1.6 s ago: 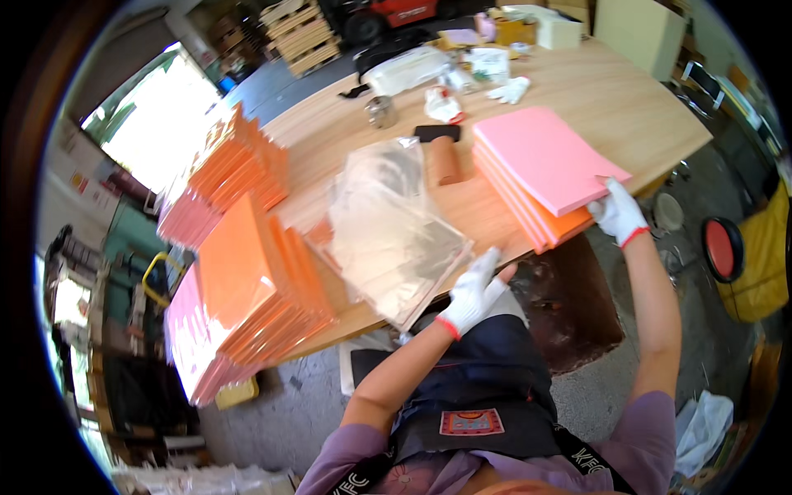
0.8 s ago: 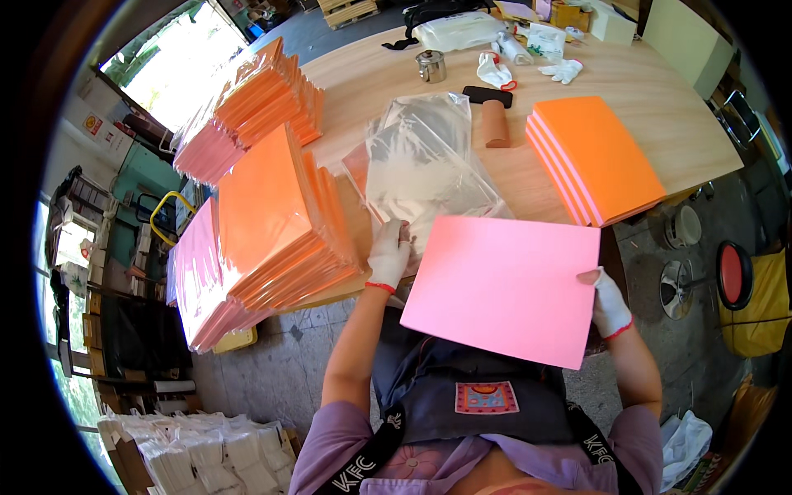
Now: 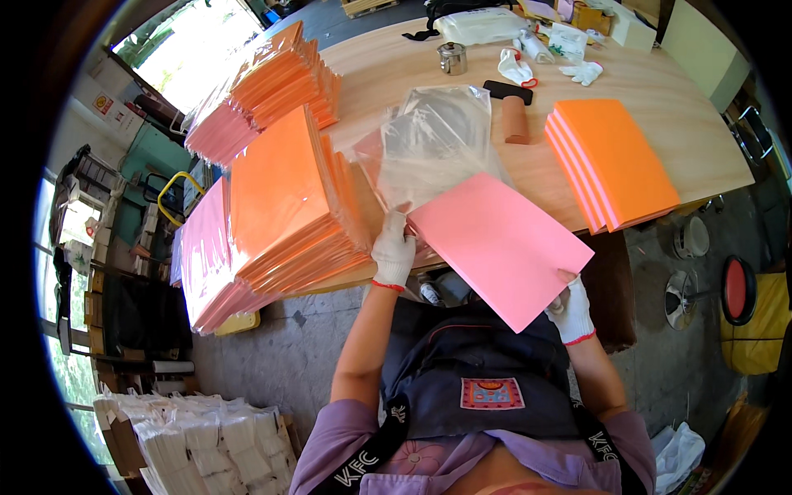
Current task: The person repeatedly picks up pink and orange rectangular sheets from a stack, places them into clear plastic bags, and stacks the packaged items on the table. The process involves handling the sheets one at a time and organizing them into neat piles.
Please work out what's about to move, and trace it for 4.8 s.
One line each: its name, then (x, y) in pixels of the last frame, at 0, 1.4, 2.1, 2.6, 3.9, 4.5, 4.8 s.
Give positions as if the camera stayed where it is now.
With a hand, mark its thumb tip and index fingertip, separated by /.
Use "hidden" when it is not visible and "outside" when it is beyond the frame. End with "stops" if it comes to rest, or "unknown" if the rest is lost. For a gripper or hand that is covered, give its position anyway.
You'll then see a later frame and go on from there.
pink sheet bundle: (500, 247) (492, 245) (475, 199) (474, 201) (475, 202) (482, 237) (475, 238)
clear plastic bag: (436, 171) (449, 212) (478, 210) (477, 212) (478, 211) (482, 236) (475, 238)
left hand: (409, 228)/(408, 213) (474, 316)/(475, 311) (446, 297)/(448, 299) (437, 300)/(443, 304) (439, 301)/(454, 286) (428, 296)/(433, 308) (425, 291)/(428, 288)
right hand: (564, 267)/(553, 269) (528, 297)/(522, 296) (485, 285)/(478, 278) (459, 300)/(464, 294) (537, 265)/(527, 258) (542, 279)/(545, 286) (537, 269)/(533, 273)

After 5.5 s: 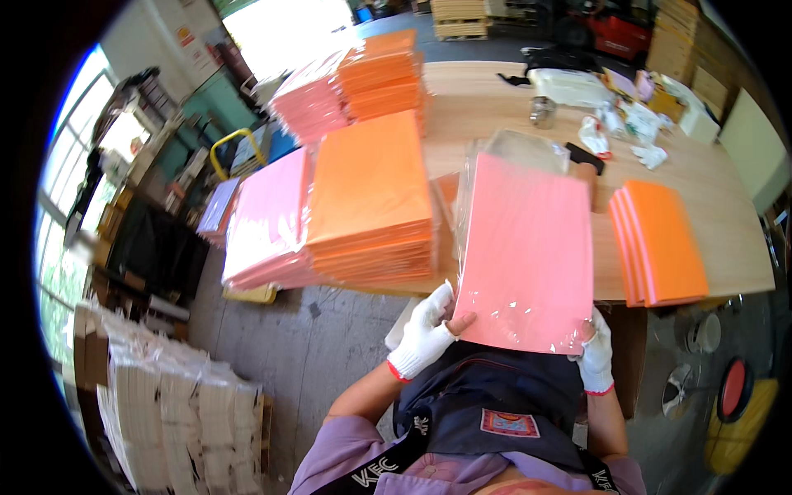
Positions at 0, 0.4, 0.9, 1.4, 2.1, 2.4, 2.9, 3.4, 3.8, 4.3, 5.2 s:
pink sheet bundle: (526, 254) (282, 181) (276, 209) stops
clear plastic bag: (523, 254) (282, 181) (276, 209) stops
left hand: (474, 313)/(472, 287) (224, 265)/(230, 244) (232, 255)/(235, 254) (305, 332)/(285, 316) (472, 361)/(480, 348) (474, 361)/(484, 348) (477, 363)/(486, 351) (477, 362)/(484, 350) (477, 362)/(484, 350) (503, 359)/(514, 343) (657, 260)/(655, 269)
right hand: (586, 319)/(574, 309) (361, 217)/(380, 223) (282, 227)/(300, 240) (638, 283)/(635, 269) (672, 297)/(682, 286) (680, 295)/(691, 293) (688, 289)/(693, 283) (686, 290)/(695, 283) (686, 290)/(695, 284) (676, 296)/(688, 291) (697, 290)/(671, 291)

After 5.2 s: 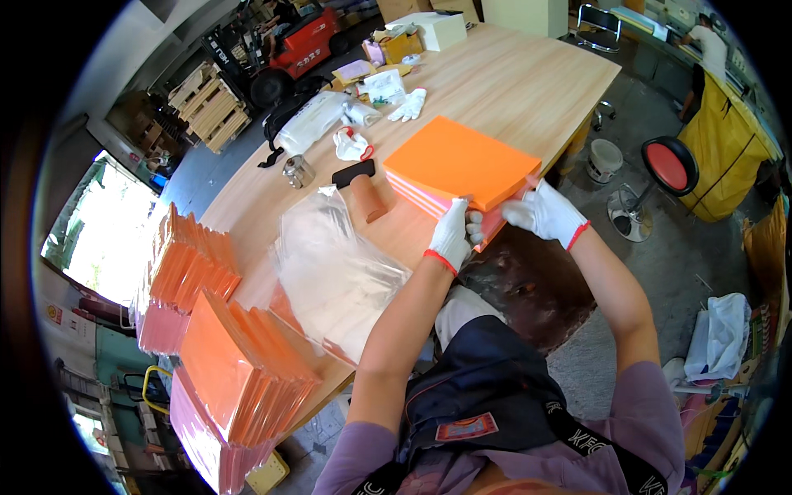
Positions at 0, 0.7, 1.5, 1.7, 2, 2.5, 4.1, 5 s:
orange sheet bundle: (462, 161) (454, 175) (417, 308) (413, 308) (399, 312) (393, 311) (363, 287) (369, 287)
clear plastic bag: (346, 285) (340, 276) (327, 282) (326, 276) (325, 278) (332, 285) (369, 295) (376, 296)
left hand: (463, 193)/(469, 203) (369, 328)/(355, 313) (344, 343)/(339, 334) (340, 338)/(337, 326) (320, 335)/(309, 329) (363, 346)/(368, 346) (393, 378)/(400, 381) (374, 382)/(373, 378)
right hand: (528, 171)/(509, 194) (515, 180)/(507, 170) (481, 288)/(471, 291) (477, 295)/(468, 299) (461, 308)/(453, 303) (455, 313)/(447, 305) (401, 352)/(397, 342) (576, 291)/(577, 288)

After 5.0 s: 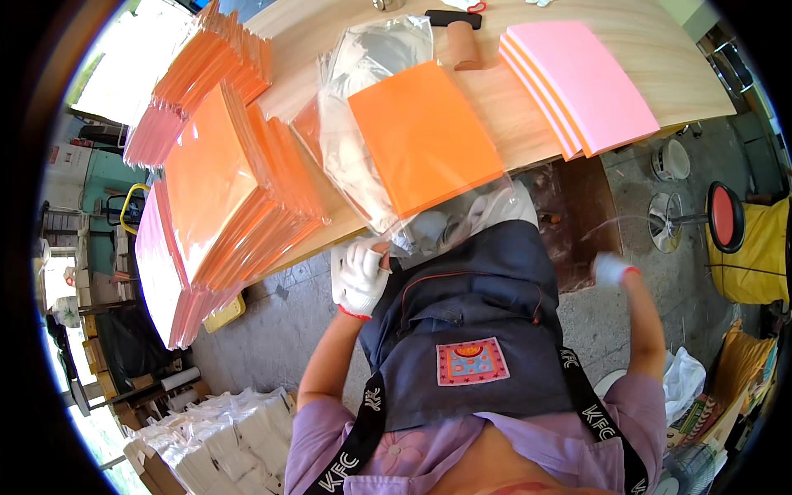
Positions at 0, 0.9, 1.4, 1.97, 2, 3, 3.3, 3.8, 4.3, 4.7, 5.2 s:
orange sheet bundle: (426, 137) (431, 175) (430, 175) (275, 171) (254, 171) (197, 182) stops
clear plastic bag: (431, 151) (431, 175) (430, 175) (275, 171) (254, 171) (197, 182) stops
pink sheet bundle: (583, 84) (583, 84) (583, 84) (583, 84) (583, 84) (566, 72) (568, 69) stops
left hand: (385, 249)/(387, 244) (381, 248)/(390, 252) (385, 240)/(388, 235) (257, 276)/(254, 263) (231, 279)/(231, 266) (371, 289)/(367, 278) (393, 286)/(393, 270) stops
right hand: (607, 250)/(610, 247) (504, 209)/(512, 219) (504, 188)/(498, 190) (413, 165)/(400, 150) (383, 159)/(373, 145) (604, 133)/(619, 116) (599, 141)/(617, 118) (602, 140)/(618, 118) (609, 139)/(623, 118) stops

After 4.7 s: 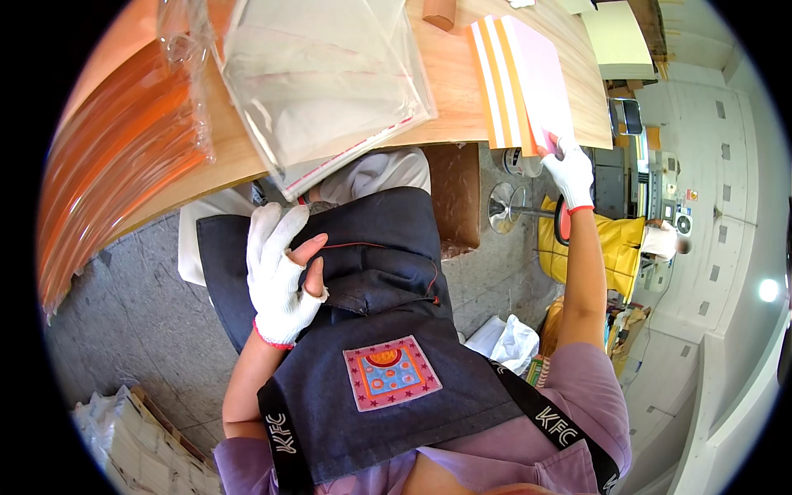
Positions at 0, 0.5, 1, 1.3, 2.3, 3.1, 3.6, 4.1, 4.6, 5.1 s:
pink sheet bundle: (540, 80) (540, 80) (539, 85) (543, 86) (554, 97) (557, 99) (559, 100) (565, 98) (554, 89) (553, 76)
clear plastic bag: (330, 89) (330, 89) (330, 89) (330, 89) (330, 89) (330, 89) (330, 89) (330, 89) (330, 89) (348, 34)
right hand: (540, 150)/(555, 138) (542, 149)/(555, 137) (542, 152)/(551, 140) (539, 153)/(547, 142) (520, 146)/(530, 130) (521, 148)/(534, 137) (520, 144)/(538, 133) (531, 142)/(543, 134) (566, 129)/(545, 117) (570, 126)/(564, 116)

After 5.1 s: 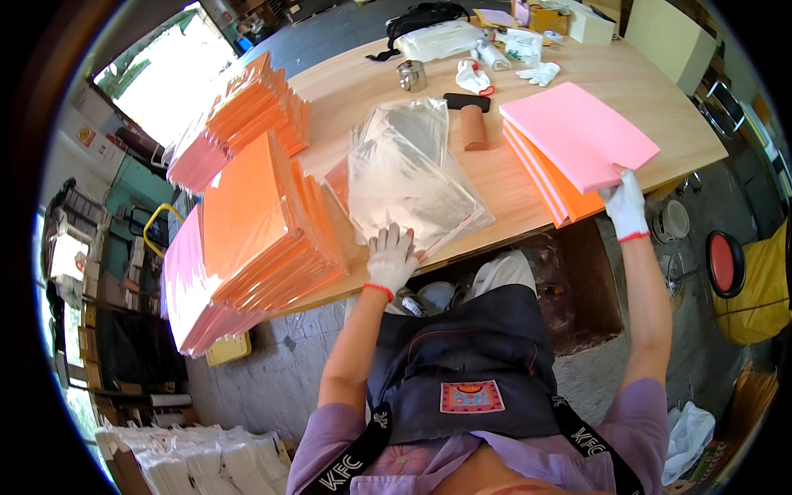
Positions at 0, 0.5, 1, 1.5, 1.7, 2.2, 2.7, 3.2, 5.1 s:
pink sheet bundle: (578, 134) (491, 282) (481, 253) (454, 242) (457, 239) (460, 245) (446, 202) (438, 206) (433, 217)
clear plastic bag: (415, 188) (413, 194) (401, 187) (405, 186) (407, 195) (417, 208) (437, 208) (435, 215) (435, 232)
left hand: (420, 256)/(410, 237) (392, 250)/(392, 239) (387, 250)/(388, 235) (412, 258)/(396, 248) (428, 267)/(433, 258) (453, 314)/(459, 312) (448, 300)/(454, 304) (451, 307)/(456, 311) (408, 319)/(413, 328)
right hand: (621, 168)/(614, 161) (561, 268)/(545, 262) (540, 270)/(532, 273) (500, 274)/(497, 267) (500, 277)/(497, 271) (487, 292)/(486, 290) (479, 252)/(471, 246) (463, 253)/(464, 242) (620, 231)/(621, 241)

